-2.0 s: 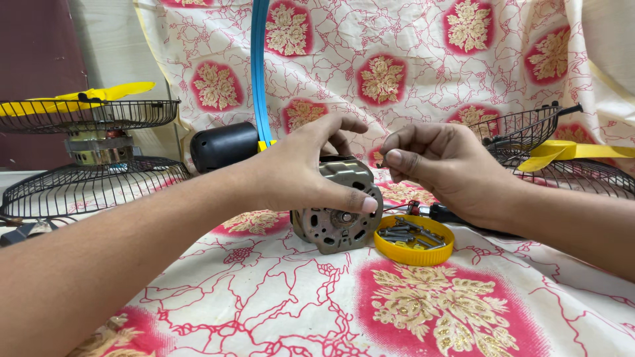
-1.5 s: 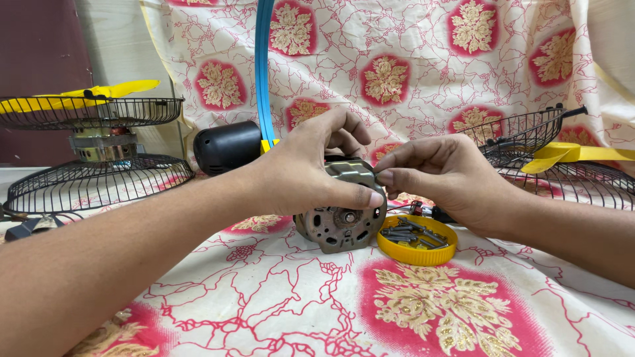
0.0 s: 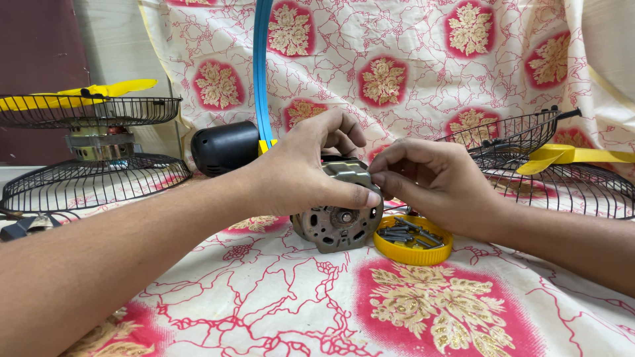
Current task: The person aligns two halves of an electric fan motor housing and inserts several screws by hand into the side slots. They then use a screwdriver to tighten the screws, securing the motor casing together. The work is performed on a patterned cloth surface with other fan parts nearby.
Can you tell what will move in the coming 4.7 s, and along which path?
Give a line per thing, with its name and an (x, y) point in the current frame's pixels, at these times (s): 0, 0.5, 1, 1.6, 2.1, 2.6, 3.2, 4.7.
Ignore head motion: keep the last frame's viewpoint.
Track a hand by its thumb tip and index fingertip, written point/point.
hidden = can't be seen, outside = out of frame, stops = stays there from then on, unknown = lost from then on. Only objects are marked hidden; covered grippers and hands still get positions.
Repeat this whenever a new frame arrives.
right hand: (383, 182)/(372, 171) (390, 188)/(375, 177) (400, 186)/(380, 168) (415, 188)/(381, 166) (413, 189)/(380, 172) (411, 189)/(387, 195) (415, 191)/(380, 182) (403, 183)/(378, 188)

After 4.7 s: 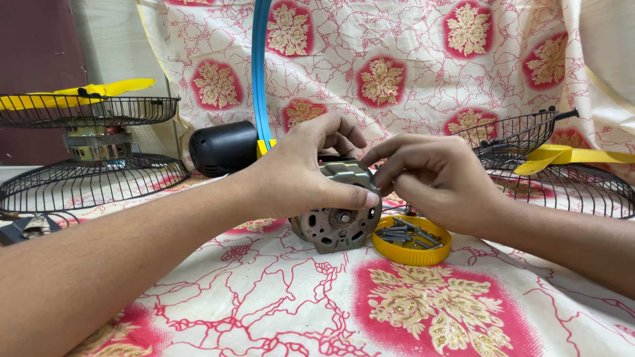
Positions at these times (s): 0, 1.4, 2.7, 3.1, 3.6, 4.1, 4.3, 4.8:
grey metal fan motor housing: (335, 206) (335, 206) (337, 209) (336, 209) (337, 206) (338, 194) (339, 193) (322, 199)
left hand: (371, 203)/(361, 149) (369, 203)/(360, 150) (373, 208)/(369, 151) (364, 211)/(360, 156) (364, 209)/(363, 156) (358, 185)/(330, 140) (357, 183)/(321, 142) (326, 192)/(333, 148)
right hand: (401, 183)/(376, 188) (402, 186)/(374, 162) (439, 253)/(435, 248) (437, 248)/(417, 242) (418, 230)/(402, 229) (419, 239)/(399, 230) (421, 236)/(398, 231) (414, 241)/(403, 236)

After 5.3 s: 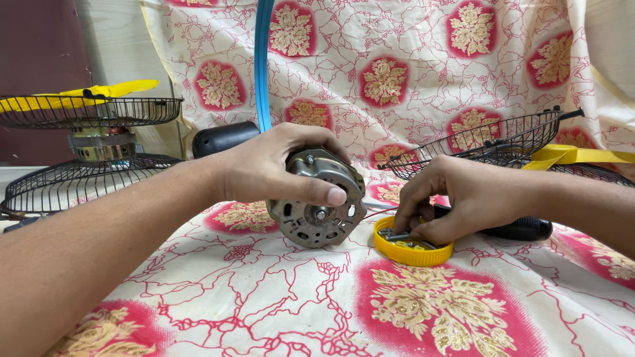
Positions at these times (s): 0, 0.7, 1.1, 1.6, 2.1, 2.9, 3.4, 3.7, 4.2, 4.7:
silver screw: hidden (400, 200) (379, 166) (363, 166) hidden hidden hidden hidden hidden hidden
small metal nut: hidden hidden hidden hidden hidden hidden hidden (365, 173) (352, 175) (351, 173)
left hand: (336, 201)/(343, 174) (325, 189)/(339, 160) (335, 197)/(347, 159) (334, 199)/(351, 154) (338, 202)/(353, 160) (347, 201)/(350, 174) (349, 198)/(348, 175) (348, 198)/(342, 177) stops
right hand: (421, 238)/(397, 233) (405, 200)/(397, 203) (390, 170)/(380, 165) (375, 167)/(366, 163) (369, 170)/(353, 154) (426, 241)/(412, 236) (417, 234)/(411, 232) (375, 172)/(372, 180) (360, 175)/(355, 183) (359, 176)/(349, 170)

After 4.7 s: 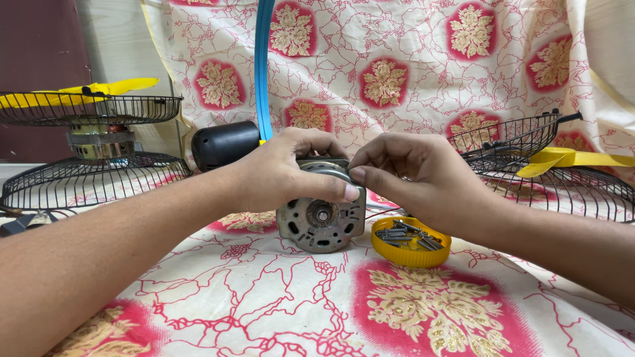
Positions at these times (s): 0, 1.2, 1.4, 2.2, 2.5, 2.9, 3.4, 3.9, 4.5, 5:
grey metal fan motor housing: (320, 205) (321, 205) (320, 205) (320, 205) (320, 206) (321, 206) (321, 193) (339, 178) (328, 203) (329, 203)
left hand: (348, 198)/(340, 178) (349, 197)/(345, 177) (348, 197)/(344, 179) (348, 198)/(344, 179) (348, 199)/(344, 180) (348, 199)/(344, 180) (339, 179)/(331, 158) (336, 154)/(320, 119) (341, 208)/(350, 168) (345, 207)/(353, 168)
right hand: (360, 177)/(349, 170) (401, 192)/(363, 177) (405, 188)/(373, 174) (402, 192)/(377, 194) (401, 190)/(382, 191) (401, 195)/(359, 175) (382, 186)/(365, 145) (368, 192)/(375, 116) (374, 177)/(372, 135) (411, 244)/(396, 240)

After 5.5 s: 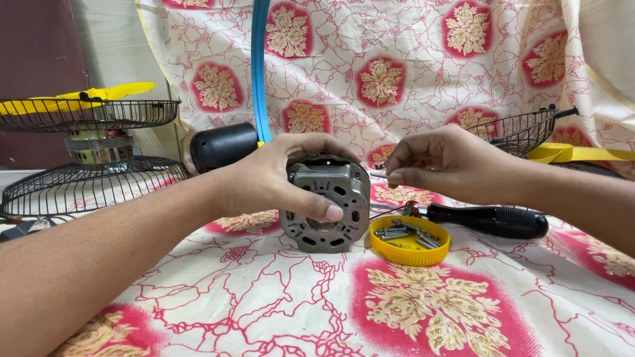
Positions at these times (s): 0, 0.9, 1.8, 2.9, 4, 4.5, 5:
silver screw: (380, 177) (363, 166) (360, 163) hidden hidden hidden hidden
left hand: (334, 217)/(355, 167) (333, 218)/(356, 150) (337, 215)/(354, 163) (339, 209)/(351, 172) stops
right hand: (396, 181)/(387, 180) (372, 163)/(366, 162) (371, 166)/(361, 154) (430, 216)/(417, 218) (420, 228)/(415, 231) (384, 177)/(382, 180) (371, 190)/(360, 184)

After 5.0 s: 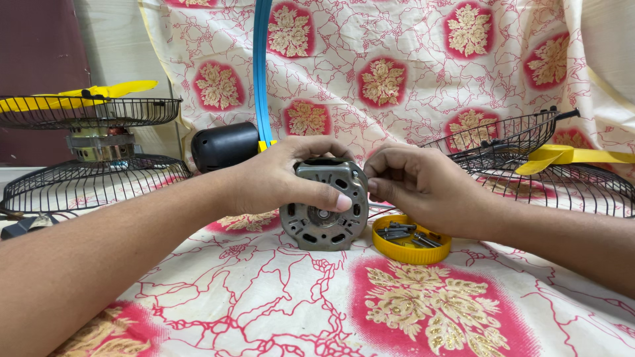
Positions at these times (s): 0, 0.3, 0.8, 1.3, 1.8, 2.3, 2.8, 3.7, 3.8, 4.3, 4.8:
small metal nut: (368, 182) (378, 162) (358, 177) stops
right hand: (373, 189)/(362, 183) (389, 159)/(379, 158) (376, 177)/(371, 145) (364, 175)/(359, 163) (371, 180)/(359, 172) (374, 184)/(363, 172) (371, 179)/(358, 169) (369, 180)/(359, 169) (368, 177)/(359, 169) (371, 179)/(358, 172) (371, 185)/(357, 174)

